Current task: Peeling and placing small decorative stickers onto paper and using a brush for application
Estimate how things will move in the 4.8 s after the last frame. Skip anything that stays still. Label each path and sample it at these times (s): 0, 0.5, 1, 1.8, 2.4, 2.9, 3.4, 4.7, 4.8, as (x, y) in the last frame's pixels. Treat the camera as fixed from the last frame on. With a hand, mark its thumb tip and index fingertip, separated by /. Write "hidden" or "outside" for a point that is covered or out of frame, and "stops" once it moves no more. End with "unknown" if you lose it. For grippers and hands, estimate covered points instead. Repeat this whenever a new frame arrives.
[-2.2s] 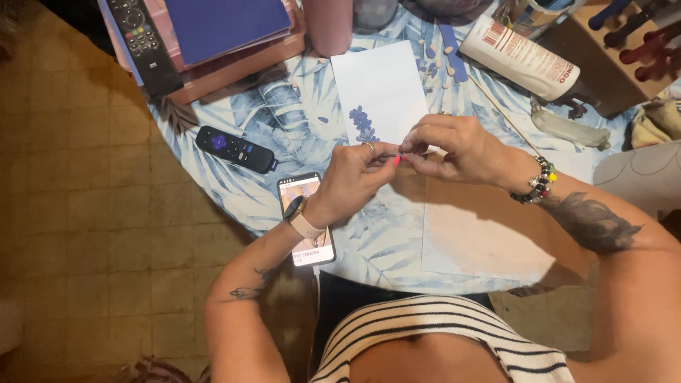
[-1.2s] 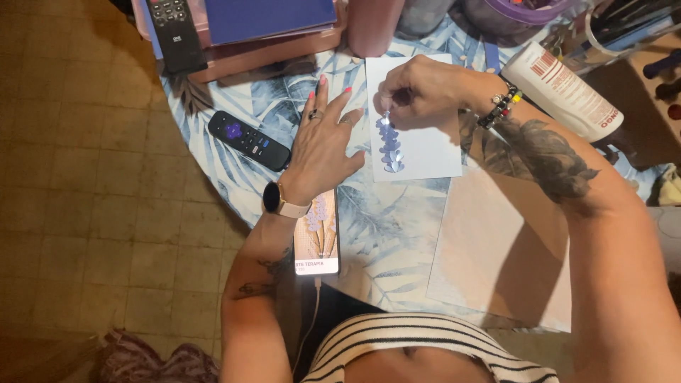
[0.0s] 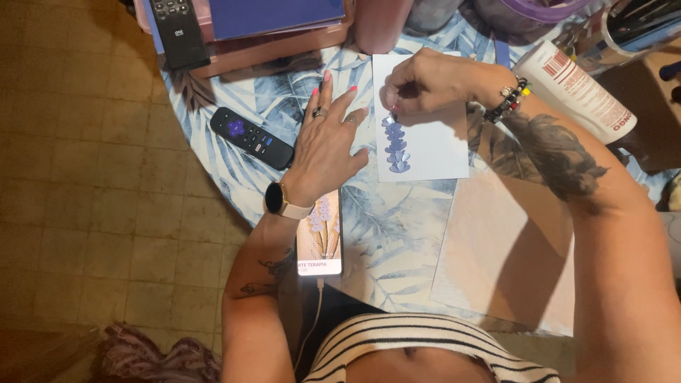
left hand: (366, 150)/(364, 112) (362, 149)/(364, 111) (360, 150)/(365, 112) (360, 151)/(365, 129) (368, 152)/(376, 128) (368, 152)/(375, 127) (361, 132)/(362, 114) stops

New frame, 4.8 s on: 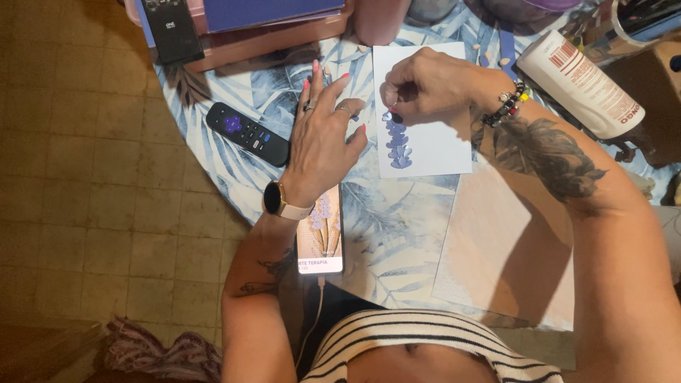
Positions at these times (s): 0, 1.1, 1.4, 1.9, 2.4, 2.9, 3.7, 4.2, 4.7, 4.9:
small purple petal piece: (389, 111) (566, 294) (569, 298) (573, 304) (578, 310) (561, 317) (556, 348) (544, 351) hidden hidden
left hand: (362, 128)/(362, 107) (558, 287)/(560, 278) (593, 319)/(582, 303) (578, 312)/(566, 294) (580, 331)/(595, 323) (554, 333)/(571, 330) (548, 362)/(566, 364) (539, 367)/(557, 372) (516, 364)/(521, 342) (500, 365)/(503, 324)
right hand: (403, 108)/(403, 110) (582, 305)/(595, 306) (613, 340)/(628, 342) (593, 311)/(585, 312) (578, 293)/(554, 307) (565, 305)/(535, 316) (562, 338)/(535, 340) (548, 335)/(522, 338) (532, 322)/(529, 321) (526, 309)/(535, 312)

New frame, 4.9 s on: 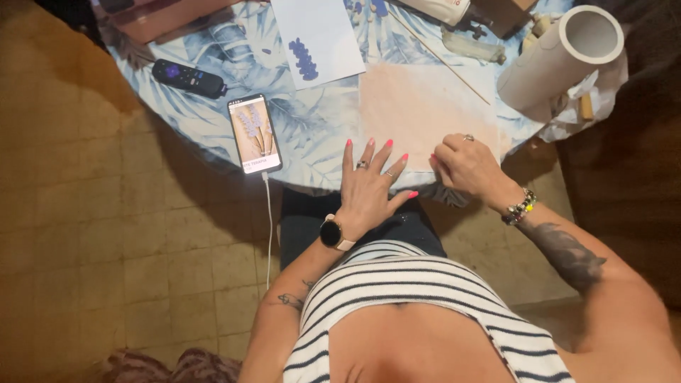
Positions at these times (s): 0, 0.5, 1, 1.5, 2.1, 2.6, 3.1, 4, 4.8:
left hand: (414, 192)/(407, 158) (412, 198)/(405, 157) (410, 197)/(406, 155) (407, 197)/(406, 154) (407, 196)/(407, 155) (405, 197)/(406, 154) (414, 160)/(411, 136) (406, 146)/(408, 130) (402, 141)/(407, 127)
right hand: (435, 158)/(442, 158) (388, 106)/(399, 113) (373, 88)/(382, 88) (451, 131)/(455, 138) (423, 136)/(431, 143) (391, 100)/(401, 108) (424, 137)/(427, 153) (416, 133)/(414, 158) (409, 129)/(413, 154)

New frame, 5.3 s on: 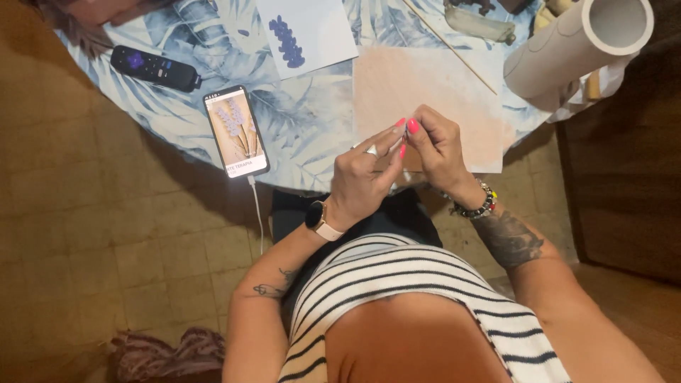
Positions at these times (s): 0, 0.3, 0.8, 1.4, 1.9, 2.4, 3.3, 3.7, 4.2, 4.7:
small purple petal piece: (405, 130) (410, 135) (415, 136) hidden hidden hidden (409, 138) (407, 139) (335, 82) (280, 9)
left hand: (399, 149)/(403, 129) (406, 157)/(410, 134) (407, 166)/(406, 138) (412, 198)/(403, 149) (411, 199)/(404, 146) (412, 200)/(405, 146) (410, 156)/(409, 125) (406, 152)/(406, 124) (327, 92)/(344, 82) (271, 19)/(289, 26)
right hand: (408, 119)/(408, 143) (413, 127)/(410, 149) (417, 128)/(415, 147) (399, 113)/(409, 119) (384, 88)/(396, 93) (378, 76)/(390, 78) (417, 129)/(406, 143) (413, 132)/(407, 143) (336, 75)/(342, 76) (277, 3)/(277, 1)

